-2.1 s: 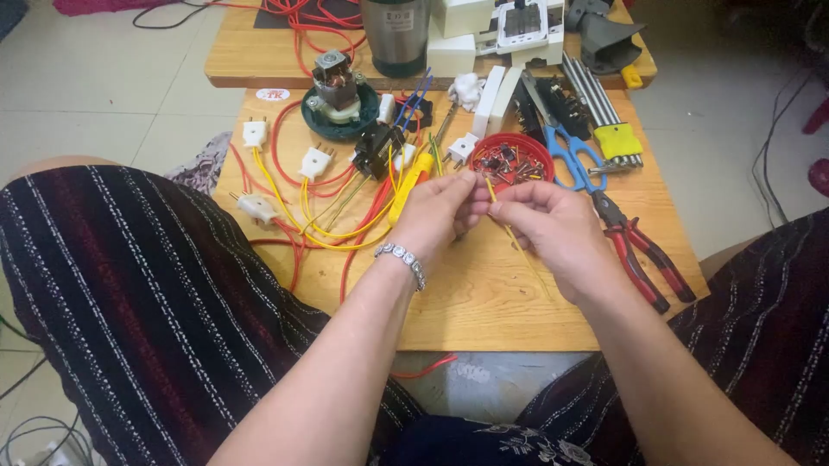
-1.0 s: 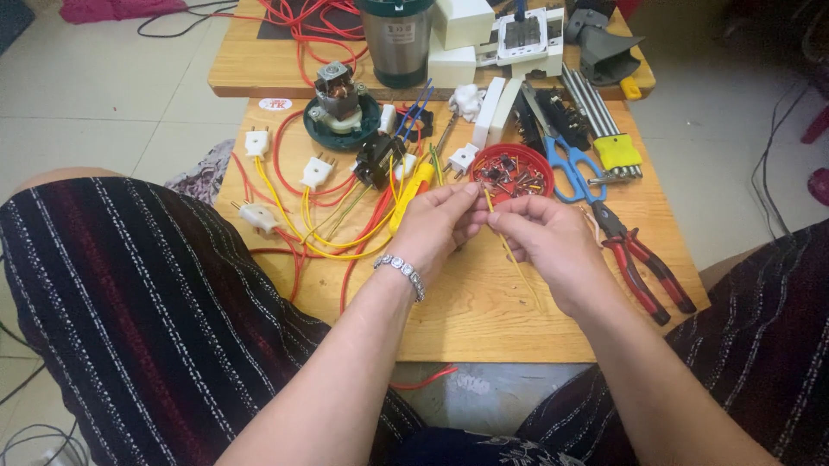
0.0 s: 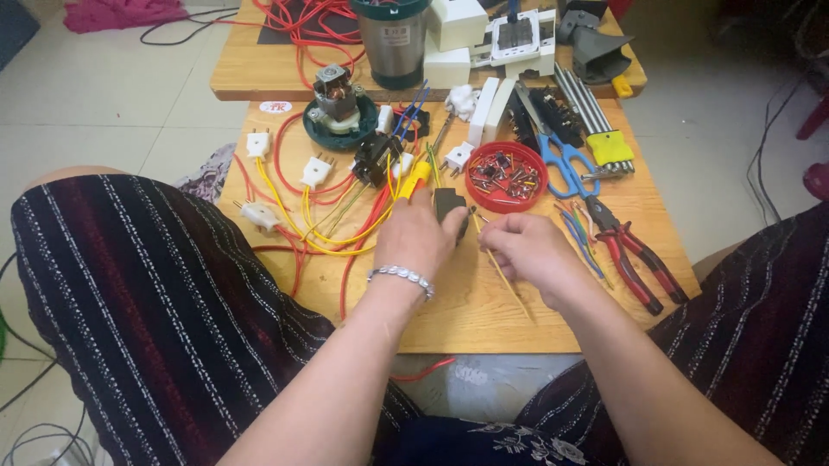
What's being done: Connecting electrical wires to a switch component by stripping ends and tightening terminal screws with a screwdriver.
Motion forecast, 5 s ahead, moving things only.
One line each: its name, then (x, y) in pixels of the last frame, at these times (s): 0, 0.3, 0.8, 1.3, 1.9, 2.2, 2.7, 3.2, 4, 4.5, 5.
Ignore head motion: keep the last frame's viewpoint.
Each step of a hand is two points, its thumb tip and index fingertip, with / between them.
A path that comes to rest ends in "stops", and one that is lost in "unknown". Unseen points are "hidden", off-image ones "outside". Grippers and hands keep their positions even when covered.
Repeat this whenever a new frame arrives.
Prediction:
short yellow wire: (500, 271) (505, 273) (503, 251) (500, 262) (501, 263) (503, 264) (505, 267) (503, 263) (498, 274) (483, 278) (469, 280)
black switch with wires: (449, 207) (448, 209) (451, 177) (451, 175) (453, 177) (455, 178) (464, 180) (462, 183) (464, 184) (463, 189) (455, 194)
left hand: (463, 210)/(428, 200) (469, 219)/(424, 193) (441, 168)/(434, 170) (438, 163)/(436, 180) (442, 163)/(440, 175) (444, 166)/(441, 175) (458, 169)/(440, 165) (464, 176)/(446, 182) (465, 181)/(447, 179) (468, 187)/(446, 183) (455, 198)/(437, 186)
right hand: (484, 240)/(482, 240) (491, 246)/(489, 247) (486, 226)/(490, 222) (482, 236)/(481, 231) (484, 239)/(481, 234) (483, 237)/(482, 234) (481, 240)/(480, 234) (484, 243)/(485, 238) (479, 246)/(478, 244) (470, 249)/(472, 247) (521, 269)/(527, 260)

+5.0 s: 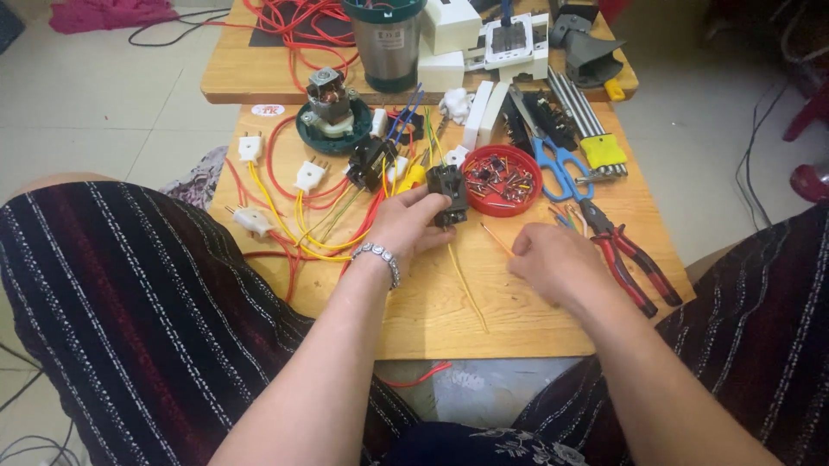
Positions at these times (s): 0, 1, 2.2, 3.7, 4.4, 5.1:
short yellow wire: (464, 281) (486, 295) stops
black switch with wires: (448, 194) (460, 208) stops
small orange tester screwdriver: (505, 247) (508, 193) (493, 184) (491, 185) (488, 187) (485, 180)
left hand: (448, 198)/(431, 187) (463, 207)/(442, 204) stops
right hand: (515, 269)/(521, 260) (511, 181)/(522, 169) (483, 192)/(485, 173) (472, 204)/(474, 195) (466, 216)/(472, 188) (475, 211)/(479, 187)

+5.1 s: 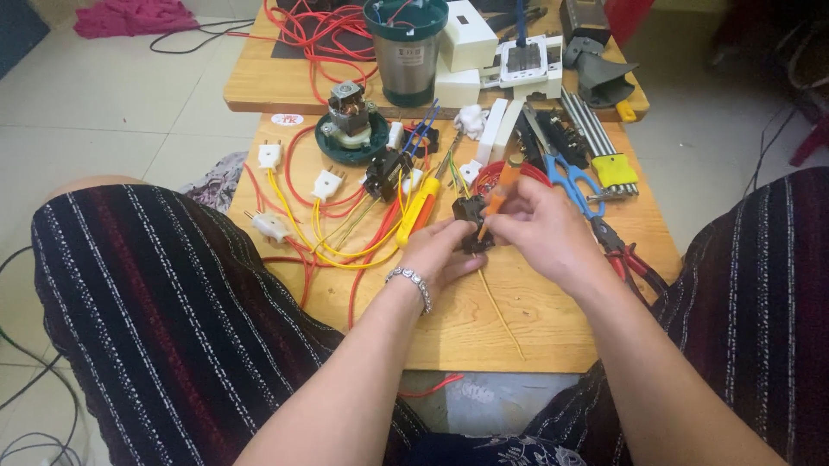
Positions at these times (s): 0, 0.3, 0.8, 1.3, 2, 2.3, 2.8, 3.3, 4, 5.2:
small orange tester screwdriver: (500, 195) (503, 199) (505, 204) (508, 220) (515, 213) (512, 211) (505, 209) (503, 203) (499, 211) (521, 211)
right hand: (489, 225)/(493, 202) (481, 226)/(496, 204) (483, 222)/(503, 205) (484, 219)/(498, 220) (492, 218)/(491, 213) (493, 221)/(494, 213) (483, 228)/(481, 218) (481, 219)/(487, 216) (481, 232)/(494, 218) (480, 231)/(495, 230)

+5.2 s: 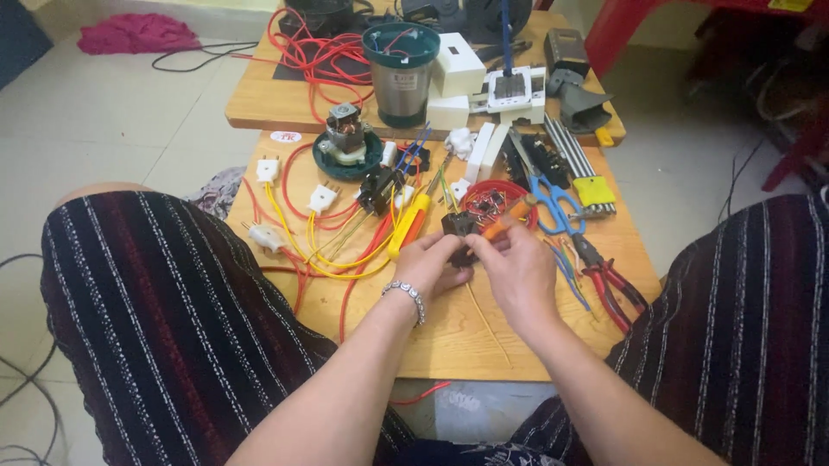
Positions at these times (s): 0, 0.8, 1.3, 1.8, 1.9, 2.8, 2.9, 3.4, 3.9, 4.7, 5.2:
short yellow wire: (483, 317) (486, 298) (486, 298) (458, 304) (455, 308) (437, 315) (438, 317) (382, 300) (363, 300) (398, 318) hidden
black switch with wires: (460, 236) (452, 214) (452, 218) (450, 221) (452, 223) (460, 231) (464, 234) (401, 212) (383, 209) (441, 231) (465, 244)
small orange tester screwdriver: (504, 223) (476, 247) (476, 251) (497, 266) (496, 265) (499, 274) stops
large yellow-handled screwdriver: (420, 205) (420, 205) (420, 205) (420, 205) (420, 205) (420, 205) (420, 205) (420, 205) (433, 214) (523, 237) (520, 262)
left hand: (466, 238)/(445, 232) (450, 211)/(441, 214) (451, 215)/(439, 215) (455, 224)/(432, 214) (461, 241)/(440, 219) (462, 238)/(450, 229) (466, 240)/(451, 228) (398, 217)/(388, 215) (389, 228)/(367, 205) (440, 240)/(429, 225) (462, 262)/(453, 234)
right hand: (470, 243)/(484, 243) (467, 262)/(468, 268) (466, 266)/(465, 264) (501, 282)/(498, 270) (504, 285)/(501, 262) (576, 241)/(575, 238) (576, 241)/(573, 236) (437, 259)/(427, 233) (417, 250)/(444, 237) (505, 242)/(505, 247) (488, 257)/(503, 259)

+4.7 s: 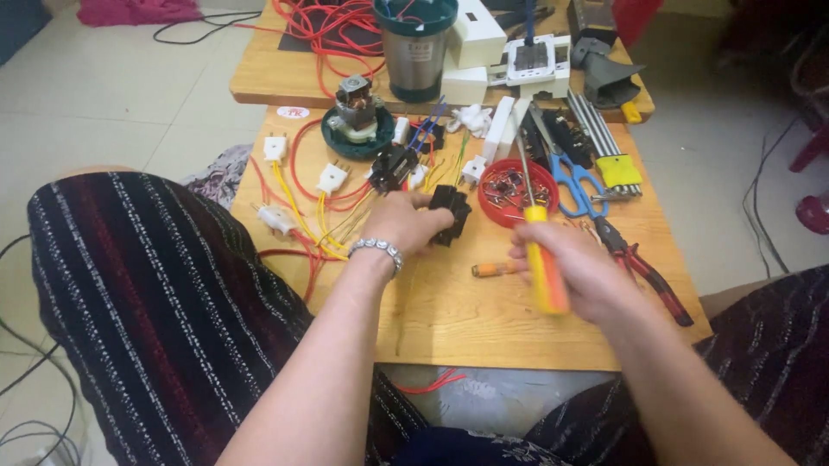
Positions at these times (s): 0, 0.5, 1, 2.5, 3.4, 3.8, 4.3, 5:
black switch with wires: (448, 214) (474, 228) (481, 245) (484, 238) (443, 226) stops
large yellow-handled screwdriver: (536, 223) (532, 250) (542, 242) (534, 240) (479, 229) (497, 228) (552, 270) (553, 271)
left hand: (448, 224)/(436, 207) (470, 247)/(462, 217) (469, 263)/(474, 232) (448, 246)/(463, 223) (430, 262)/(420, 242) (436, 262)/(444, 212) stops
right hand: (517, 228)/(516, 233) (498, 242)/(513, 246) (516, 242)/(524, 239) (513, 253)/(520, 232) (461, 239)/(460, 212) (479, 222)/(477, 197) (557, 279)/(549, 275) (545, 274)/(534, 268)

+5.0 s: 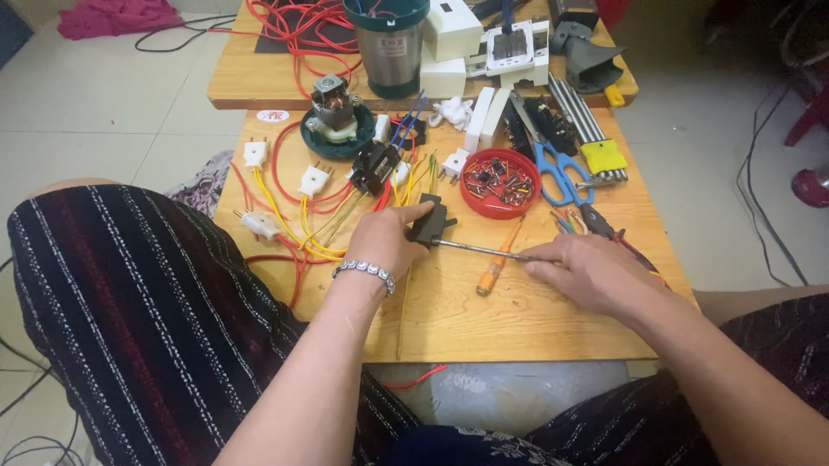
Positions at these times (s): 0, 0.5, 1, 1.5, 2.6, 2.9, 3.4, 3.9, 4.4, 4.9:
short yellow wire: (403, 306) (403, 302) (400, 304) (385, 310) (381, 312) (379, 308) (380, 310) (379, 315) stops
large yellow-handled screwdriver: (541, 263) (543, 259) (540, 262) (532, 272) (532, 271) (529, 269) stops
left hand: (423, 258)/(431, 204) (423, 256)/(431, 202) (418, 255)/(428, 202) (415, 254)/(416, 205) (413, 254)/(416, 208) (414, 253)/(416, 206) (412, 253)/(417, 209) stops
right hand: (533, 266)/(522, 261) (533, 266)/(522, 261) (529, 270)/(524, 268) (521, 277)/(514, 284) (524, 272)/(511, 278) (523, 272)/(510, 277) (518, 274)/(513, 293) (507, 262)/(502, 264) (498, 273)/(492, 271) (495, 267)/(494, 284)

